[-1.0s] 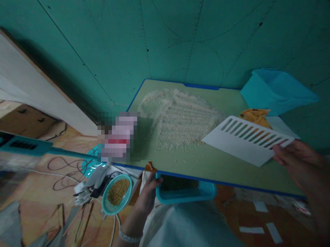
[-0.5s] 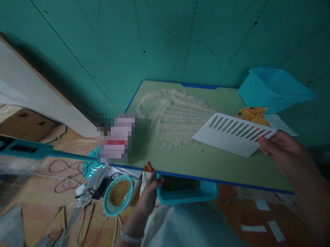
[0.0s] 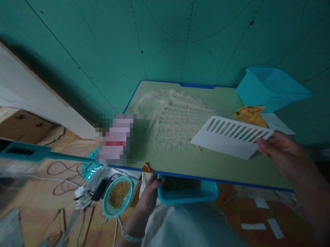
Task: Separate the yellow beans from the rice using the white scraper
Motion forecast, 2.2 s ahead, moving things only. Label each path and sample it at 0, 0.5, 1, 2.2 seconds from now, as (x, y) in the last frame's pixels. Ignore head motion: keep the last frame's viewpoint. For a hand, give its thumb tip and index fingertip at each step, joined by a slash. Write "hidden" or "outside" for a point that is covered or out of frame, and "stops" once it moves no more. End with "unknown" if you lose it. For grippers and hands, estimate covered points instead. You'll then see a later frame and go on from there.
white slotted scraper: (232, 137) (230, 137) (228, 142) (231, 166)
blue tub with green and yellow beans: (188, 190) (188, 191) (189, 191) (198, 193)
left hand: (163, 179)/(165, 167) (162, 180)/(164, 166) (164, 179)/(165, 166) (173, 180)/(174, 170)
right hand: (253, 139)/(254, 139) (250, 139)/(252, 138) (250, 142)/(251, 142) (256, 164)/(254, 162)

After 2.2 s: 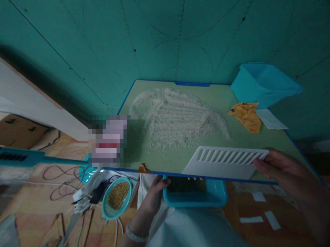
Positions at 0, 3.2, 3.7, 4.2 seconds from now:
white slotted scraper: (226, 163) (281, 174) (261, 155) (244, 139)
blue tub with green and yellow beans: (195, 192) (212, 193) (201, 191) (195, 188)
left hand: (170, 180)/(170, 170) (185, 177)/(185, 170) (175, 176)/(176, 169) (169, 175)/(171, 168)
right hand: (250, 160)/(249, 158) (313, 175)/(305, 166) unknown

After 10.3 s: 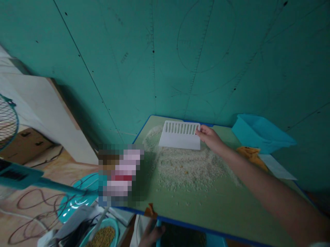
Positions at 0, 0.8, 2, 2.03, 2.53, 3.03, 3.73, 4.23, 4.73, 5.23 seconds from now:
white slotted scraper: (180, 135) (176, 144) (196, 154) (196, 155) (195, 159) (195, 166) (194, 173) (194, 175) (191, 179) (192, 178)
blue tub with green and yellow beans: (191, 238) (191, 239) (190, 246) (190, 246) (187, 245) (184, 245) (183, 244) (182, 243) (182, 243) (179, 241)
pile of white rice: (187, 161) (186, 163) (178, 170) (178, 170) (174, 172) (170, 156) (172, 150) (173, 150) (175, 151) (176, 151)
loose yellow beans: (183, 165) (179, 164) (180, 175) (180, 175) (179, 178) (178, 184) (176, 191) (173, 193) (169, 198) (171, 197)
right hand: (192, 129)/(190, 127) (187, 135)/(186, 134) (210, 150)/(212, 150) (210, 151)/(212, 151) (209, 156)/(211, 157) (211, 162)/(213, 163) (211, 167)/(212, 169) (211, 172)/(212, 173) (208, 174)/(209, 175) (208, 174)/(209, 174)

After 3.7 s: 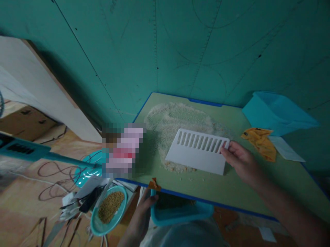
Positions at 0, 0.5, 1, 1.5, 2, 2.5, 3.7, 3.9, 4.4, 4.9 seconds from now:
white slotted scraper: (199, 151) (199, 153) (195, 157) (196, 156) (194, 159) (194, 159) (193, 166) (193, 167) (194, 170) (195, 174)
pile of white rice: (175, 128) (177, 127) (179, 128) (180, 128) (180, 130) (181, 130) (183, 135) stops
loose yellow beans: (179, 167) (176, 169) (171, 174) (174, 173) (172, 176) (172, 177) (172, 184) (171, 185) (175, 191) (181, 197)
left hand: (156, 197)/(154, 186) (156, 196)/(155, 182) (156, 193)/(158, 179) (156, 193)/(157, 176) (156, 194)/(158, 179) (156, 194)/(157, 180) (157, 194)/(158, 178) (157, 194)/(158, 180) (157, 193)/(158, 179) (159, 195)/(160, 178)
right hand: (219, 146)/(218, 148) (219, 150)/(218, 152) (215, 153)/(215, 154) (215, 153)/(215, 153) (214, 156)/(214, 157) (216, 156)/(215, 156) (215, 162)/(213, 162) (215, 162)/(213, 163) (214, 164)/(213, 166) (217, 167)/(215, 171)

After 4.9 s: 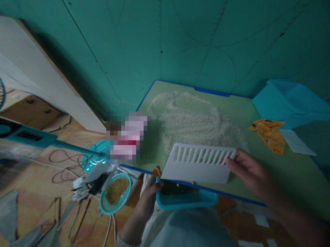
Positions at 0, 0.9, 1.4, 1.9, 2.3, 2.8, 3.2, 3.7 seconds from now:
white slotted scraper: (199, 163) (206, 165) (212, 156) (206, 159) (207, 164) (253, 147) (248, 157) (246, 162)
blue tub with green and yellow beans: (186, 196) (190, 197) (187, 196) (183, 194) (183, 193) (183, 195) (198, 206) (198, 204)
loose yellow beans: (185, 185) (198, 192) (195, 192) (194, 192) (192, 191) (191, 191) (204, 199) (204, 198)
left hand: (162, 182)/(163, 166) (166, 183)/(166, 168) (163, 182)/(164, 167) (159, 181)/(160, 167) (160, 181)/(160, 168) (159, 181)/(163, 168) (172, 191)/(174, 173) (172, 189)/(174, 173)
right hand: (223, 157)/(220, 161) (231, 163)/(227, 164) (239, 156)/(236, 156) (230, 157)/(228, 158) (231, 162)/(228, 161) (267, 158)/(275, 152) (271, 162)/(271, 158) (271, 163)/(266, 162)

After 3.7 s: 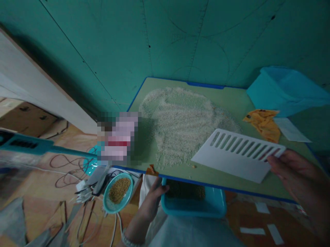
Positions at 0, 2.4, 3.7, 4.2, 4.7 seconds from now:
white slotted scraper: (239, 154) (237, 107) (190, 91) (193, 94) (198, 99)
blue tub with green and yellow beans: (193, 199) (190, 197) stops
pile of white rice: (181, 124) (181, 124) (183, 128) (186, 128) (187, 128)
left hand: (167, 186)/(169, 171) (164, 181)/(165, 172) (162, 180)/(159, 168) (164, 181)/(161, 171) (166, 183)/(161, 165)
right hand: (263, 154)/(259, 153) (251, 111)/(257, 111) (201, 85)/(199, 84) (207, 86)/(203, 87) (215, 95)/(213, 93)

